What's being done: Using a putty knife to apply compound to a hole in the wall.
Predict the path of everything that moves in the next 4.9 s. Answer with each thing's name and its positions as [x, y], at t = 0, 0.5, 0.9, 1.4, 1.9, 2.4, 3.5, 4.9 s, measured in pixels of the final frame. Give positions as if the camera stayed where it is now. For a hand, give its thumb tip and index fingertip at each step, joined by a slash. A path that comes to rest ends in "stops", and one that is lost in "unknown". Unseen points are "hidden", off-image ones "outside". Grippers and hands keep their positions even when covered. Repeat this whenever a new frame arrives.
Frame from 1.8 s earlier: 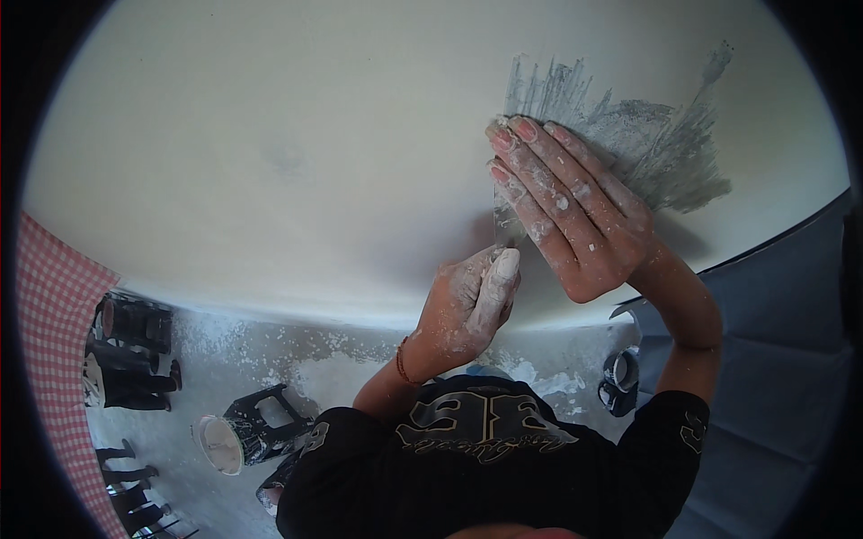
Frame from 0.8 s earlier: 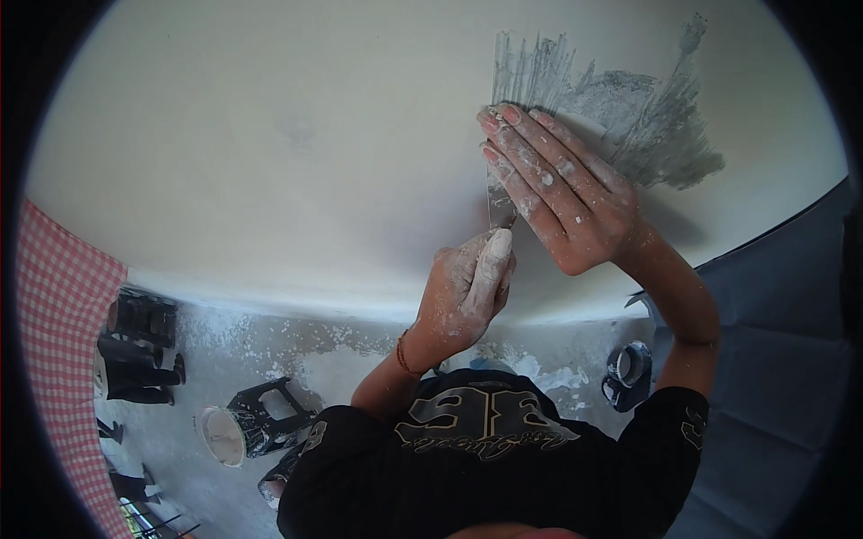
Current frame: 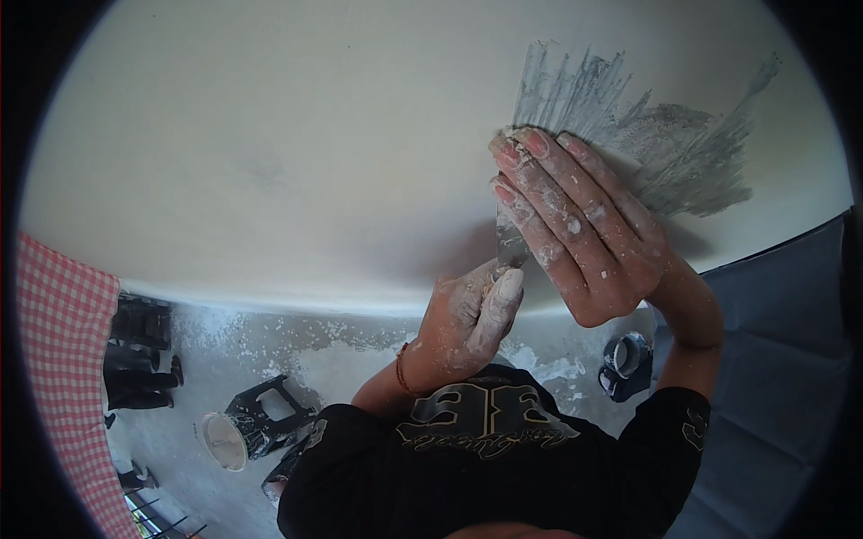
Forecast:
metal putty knife with wooden handle: [510, 245] [515, 190] [515, 251] [502, 246] [499, 238] [502, 210] [496, 248] [499, 237]
left hand: [516, 272]/[509, 309] [511, 220]/[499, 291] [518, 276]/[510, 323] [509, 272]/[505, 316] [506, 261]/[499, 310] [509, 236]/[503, 290] [503, 275]/[496, 314] [499, 261]/[494, 317]
right hand: [528, 214]/[508, 178] [543, 165]/[518, 110] [538, 234]/[515, 192] [523, 227]/[502, 188] [519, 223]/[500, 181] [528, 189]/[503, 136] [515, 230]/[495, 192] [526, 217]/[501, 173]

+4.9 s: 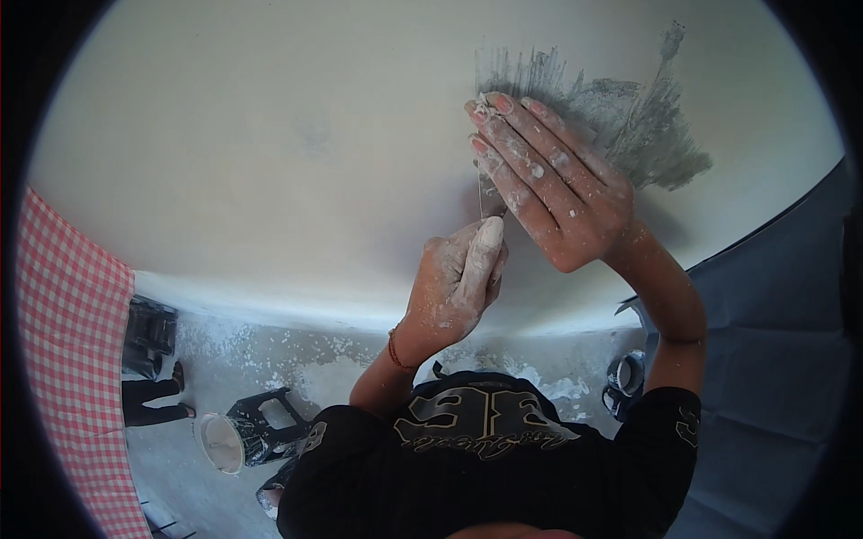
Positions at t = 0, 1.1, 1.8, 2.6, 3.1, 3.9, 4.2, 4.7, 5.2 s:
metal putty knife with wooden handle: [491, 197] [480, 204] [491, 217] [485, 209] [502, 212] [490, 213] [488, 199] [486, 206] [480, 215]
left hand: [493, 218]/[491, 275] [489, 226]/[484, 272] [494, 239]/[489, 291] [491, 231]/[483, 278] [502, 236]/[495, 281] [495, 236]/[489, 280] [493, 222]/[487, 269] [488, 243]/[492, 229] [478, 241]/[496, 230]
right hand: [510, 177]/[489, 143] [496, 184]/[478, 151] [508, 199]/[493, 166] [495, 183]/[483, 158] [512, 192]/[499, 159] [500, 192]/[491, 169] [497, 181]/[483, 150] [498, 180]/[486, 149] [503, 203]/[482, 170]

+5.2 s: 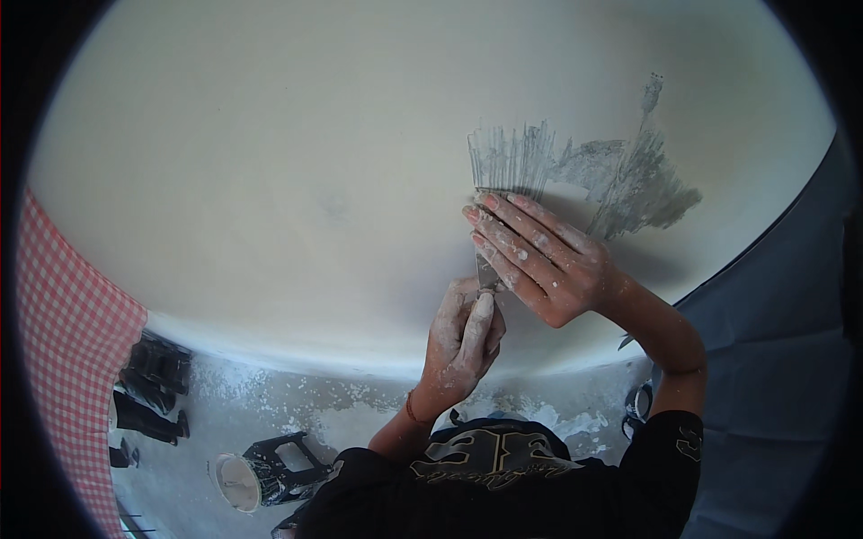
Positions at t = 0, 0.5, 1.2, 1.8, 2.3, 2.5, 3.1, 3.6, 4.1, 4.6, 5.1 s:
metal putty knife with wooden handle: [485, 272] [488, 270] [479, 241] [477, 274] [478, 271] [479, 273] [474, 238] [482, 278] [484, 268] [479, 238] [488, 264]
left hand: [485, 296]/[501, 284] [486, 294]/[503, 287] [477, 264]/[491, 262] [477, 296]/[493, 294] [478, 293]/[495, 289] [478, 295]/[494, 291] [471, 260]/[491, 263] [481, 302]/[500, 296] [487, 291]/[500, 289] [479, 265]/[493, 264] [489, 292]/[502, 285]
right hand: [505, 261]/[484, 232] [504, 257]/[483, 233] [491, 222]/[475, 195] [493, 260]/[478, 239] [491, 256]/[477, 234] [490, 252]/[478, 231] [488, 219]/[473, 200] [502, 262]/[480, 232] [502, 249]/[479, 224] [496, 221]/[483, 197] [504, 245]/[484, 217]

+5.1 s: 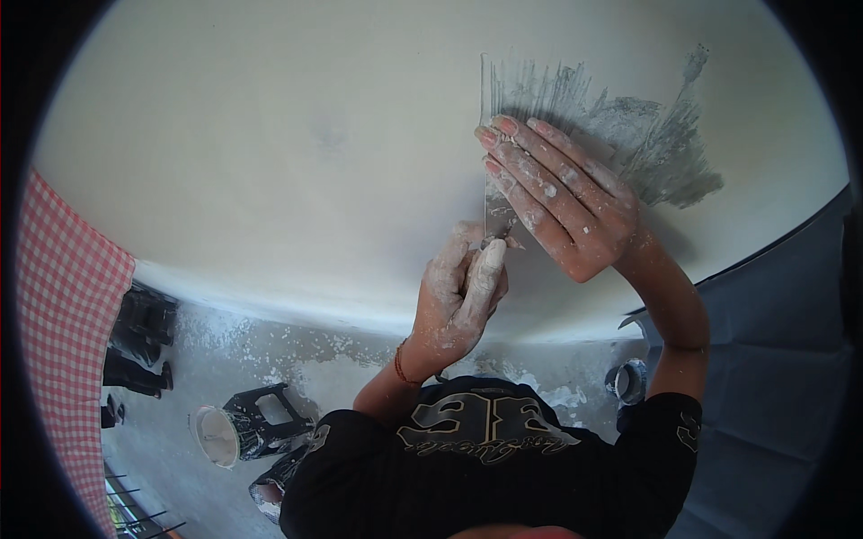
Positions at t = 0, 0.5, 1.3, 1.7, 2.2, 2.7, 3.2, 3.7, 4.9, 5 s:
metal putty knife with wooden handle: [498, 216] [494, 217] [497, 196] [498, 218] [497, 213] [497, 159] [488, 219] [492, 187] [490, 230] [490, 225]
left hand: [495, 246]/[509, 241] [489, 234]/[501, 272] [499, 224]/[502, 264] [500, 241]/[500, 277] [497, 239]/[496, 271] [499, 193]/[495, 237] [487, 238]/[493, 273] [492, 211]/[498, 242] [492, 266]/[501, 289] [494, 260]/[495, 288]
right hand: [518, 196]/[500, 162] [509, 200]/[494, 173] [518, 178]/[499, 143] [522, 204]/[501, 176] [516, 197]/[500, 170] [520, 146]/[498, 110] [508, 204]/[489, 177] [511, 170]/[496, 141] [506, 209]/[484, 169] [502, 206]/[483, 169]

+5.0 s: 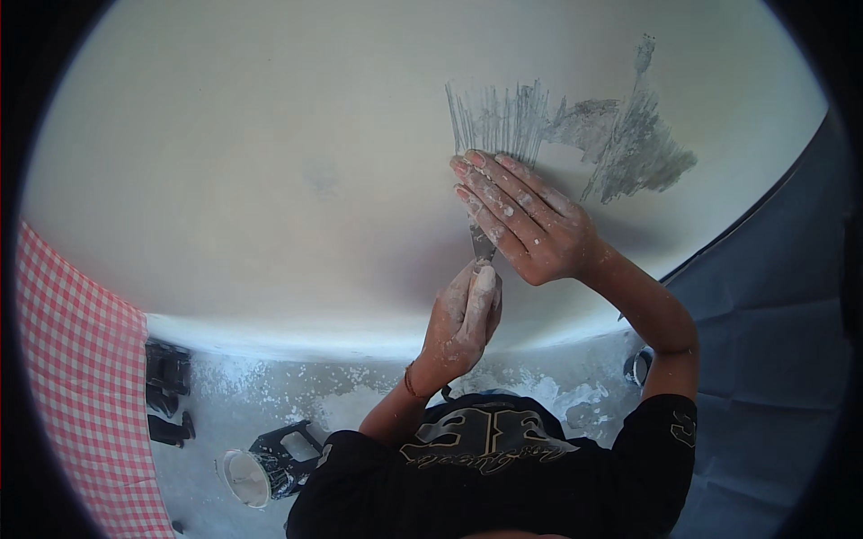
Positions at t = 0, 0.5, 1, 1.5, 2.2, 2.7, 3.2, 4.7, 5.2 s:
metal putty knife with wooden handle: [481, 241] [474, 241] [464, 216] [476, 235] [481, 239] [482, 221] [482, 236] [483, 222] [489, 237]
left hand: [489, 273]/[495, 299] [481, 264]/[482, 290] [471, 247]/[475, 278] [476, 256]/[481, 296] [492, 270]/[495, 282] [495, 252]/[496, 272] [490, 265]/[495, 298] [491, 253]/[494, 292] [499, 267]/[499, 290]
right hand: [489, 223]/[466, 191] [485, 224]/[462, 190] [486, 207]/[459, 176] [496, 223]/[474, 193] [493, 222]/[477, 196] [487, 198]/[472, 174] [492, 216]/[471, 187] [494, 198]/[474, 172] [498, 218]/[478, 191]

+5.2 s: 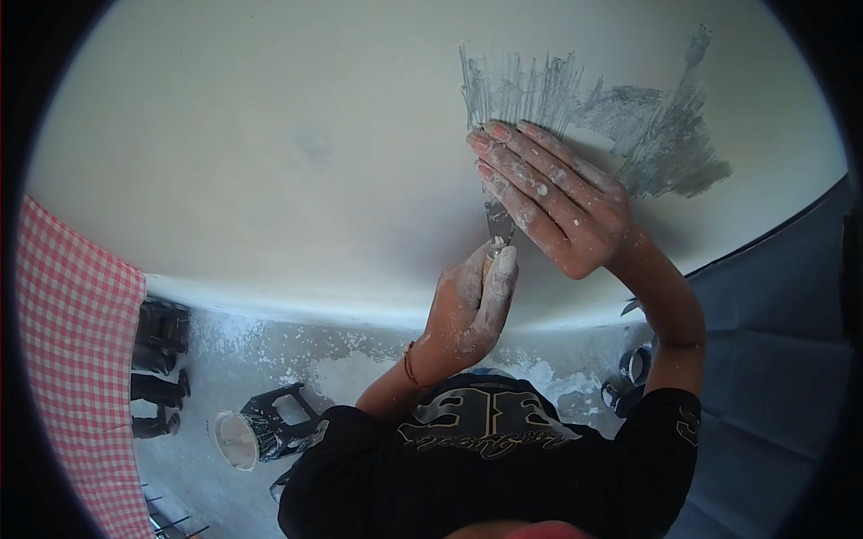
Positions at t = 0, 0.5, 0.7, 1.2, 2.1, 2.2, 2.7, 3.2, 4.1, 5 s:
metal putty knife with wooden handle: [499, 221] [497, 220] [496, 196] [496, 224] [490, 215] [493, 178] [492, 205] [492, 213] [485, 211] [480, 214]
left hand: [506, 254]/[504, 279] [507, 254]/[504, 273] [508, 233]/[505, 256] [505, 260]/[502, 279] [500, 246]/[499, 261] [503, 218]/[499, 241] [496, 241]/[495, 270] [497, 246]/[494, 275] [492, 247]/[490, 275] [492, 246]/[489, 269]
right hand: [511, 202]/[491, 170] [507, 198]/[489, 167] [506, 176]/[487, 140] [506, 201]/[490, 169] [497, 191]/[488, 169] [504, 154]/[491, 129] [506, 182]/[486, 150] [503, 192]/[487, 163] [502, 189]/[480, 160] [490, 197]/[480, 172]

